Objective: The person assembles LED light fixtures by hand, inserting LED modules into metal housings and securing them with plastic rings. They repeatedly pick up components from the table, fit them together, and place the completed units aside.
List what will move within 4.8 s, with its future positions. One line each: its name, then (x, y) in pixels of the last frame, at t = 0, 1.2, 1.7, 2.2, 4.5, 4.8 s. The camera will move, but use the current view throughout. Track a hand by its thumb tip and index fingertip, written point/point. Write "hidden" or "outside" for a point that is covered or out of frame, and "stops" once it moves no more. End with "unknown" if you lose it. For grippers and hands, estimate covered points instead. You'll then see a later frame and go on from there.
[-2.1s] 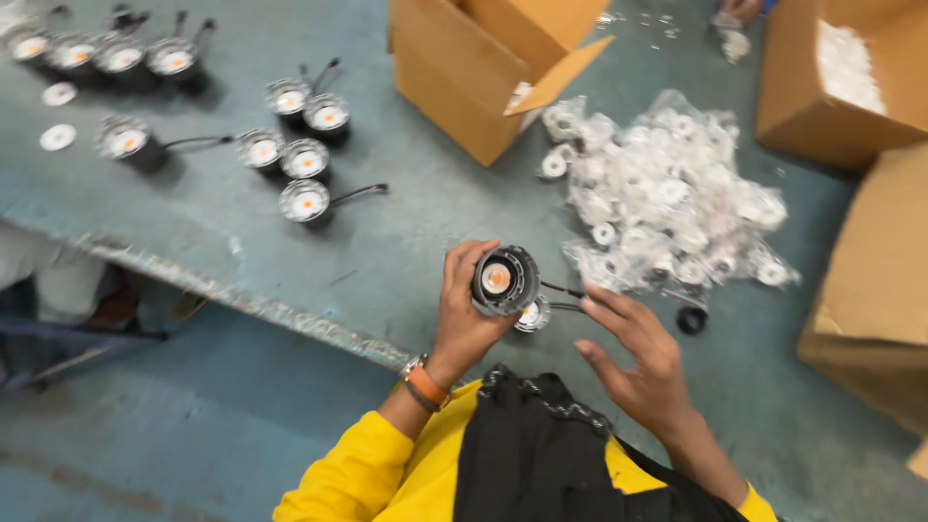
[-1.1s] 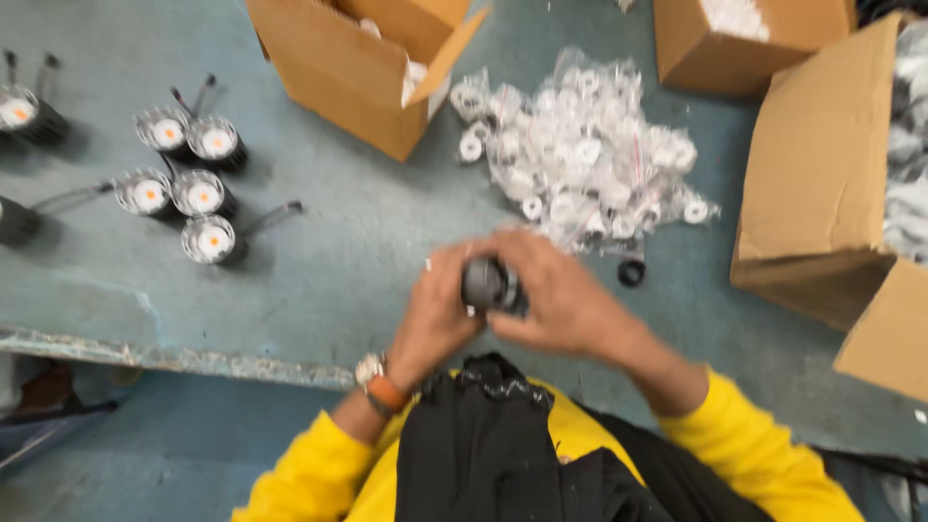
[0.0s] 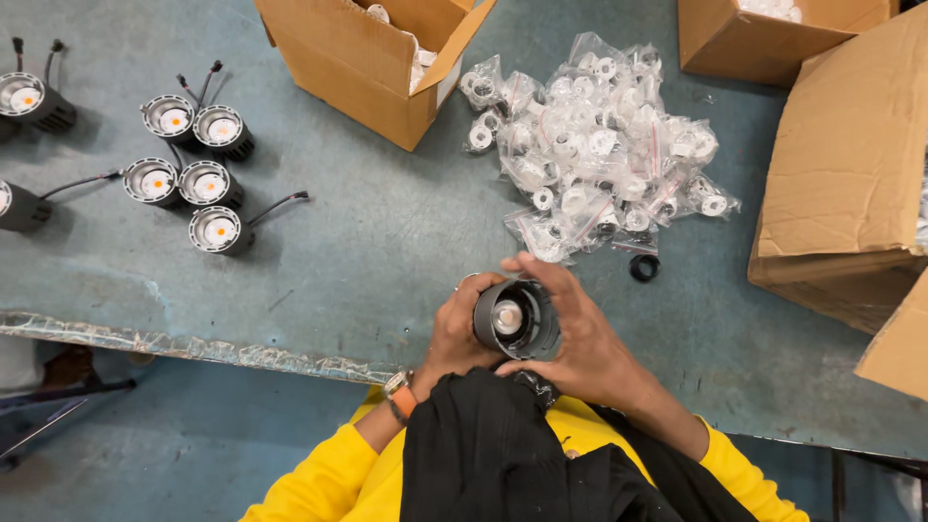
LED fixture with black inner ring: (506, 318) (610, 311) (497, 281) (382, 496) hidden hidden
grey metal housing ring: (521, 319) (679, 319) outside outside hidden hidden
left hand: (520, 330)/(496, 281) (619, 339)/(642, 279) (506, 278)/(476, 248) (306, 507)/(348, 463) unknown
right hand: (499, 378)/(525, 258) (660, 355)/(681, 274) outside outside outside outside

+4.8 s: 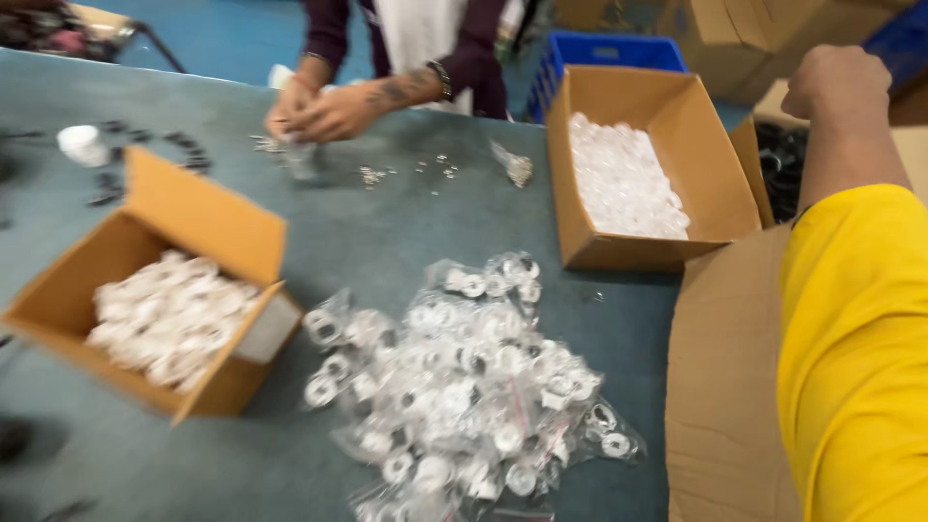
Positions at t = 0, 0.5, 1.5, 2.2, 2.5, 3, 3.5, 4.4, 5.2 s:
LED fixture with black inner ring: hidden (208, 478) outside outside hidden hidden hidden hidden outside
left hand: (217, 497)/(231, 489) (171, 464)/(190, 463) outside outside outside outside outside outside outside
right hand: (787, 103)/(810, 78) (485, 131)/(491, 67) outside (49, 478)/outside (11, 466)/outside (3, 426)/outside outside (89, 452)/(80, 413) (67, 452)/(63, 413)

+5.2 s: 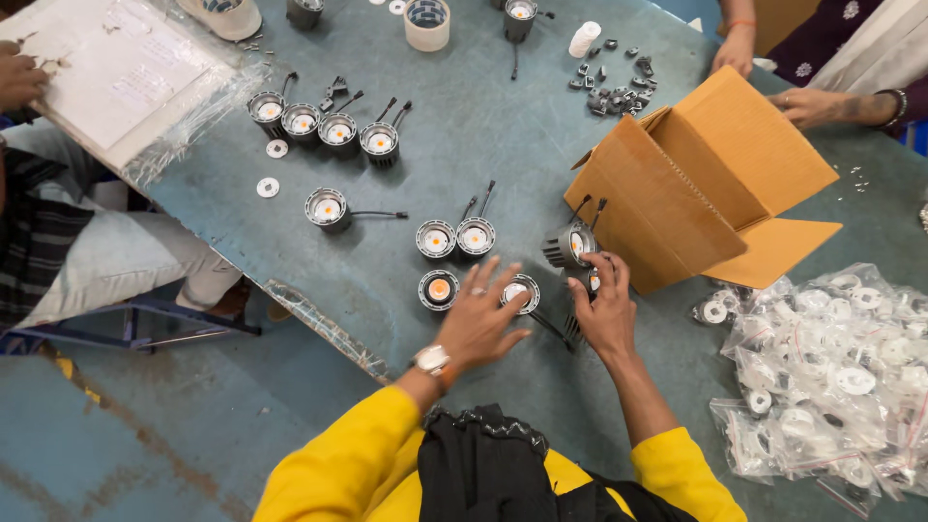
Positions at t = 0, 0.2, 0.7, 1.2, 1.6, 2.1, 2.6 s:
LED module with black cable: (573, 246) (562, 267) stops
LED module with black cable: (594, 283) (588, 293) (587, 300) (589, 299) (589, 301) (584, 304) (579, 305)
LED module with black cable: (476, 236) (476, 236) (476, 236) (476, 236) (476, 236) (483, 238) (484, 258)
LED module with black cable: (519, 296) (513, 287) (476, 281) (481, 276) (481, 276) (481, 276) (494, 297)
left hand: (521, 334)/(517, 294) (521, 302)/(526, 268) (448, 288)/(481, 260) (447, 269)/(472, 275) (441, 280)/(465, 279) (460, 338)/(484, 274) (476, 306)/(488, 285)
right hand: (572, 284)/(586, 260) (573, 290)/(586, 266) (570, 303)/(580, 278) (568, 304)/(578, 280) (571, 305)/(582, 281) (567, 309)/(575, 284) (567, 312)/(574, 286)

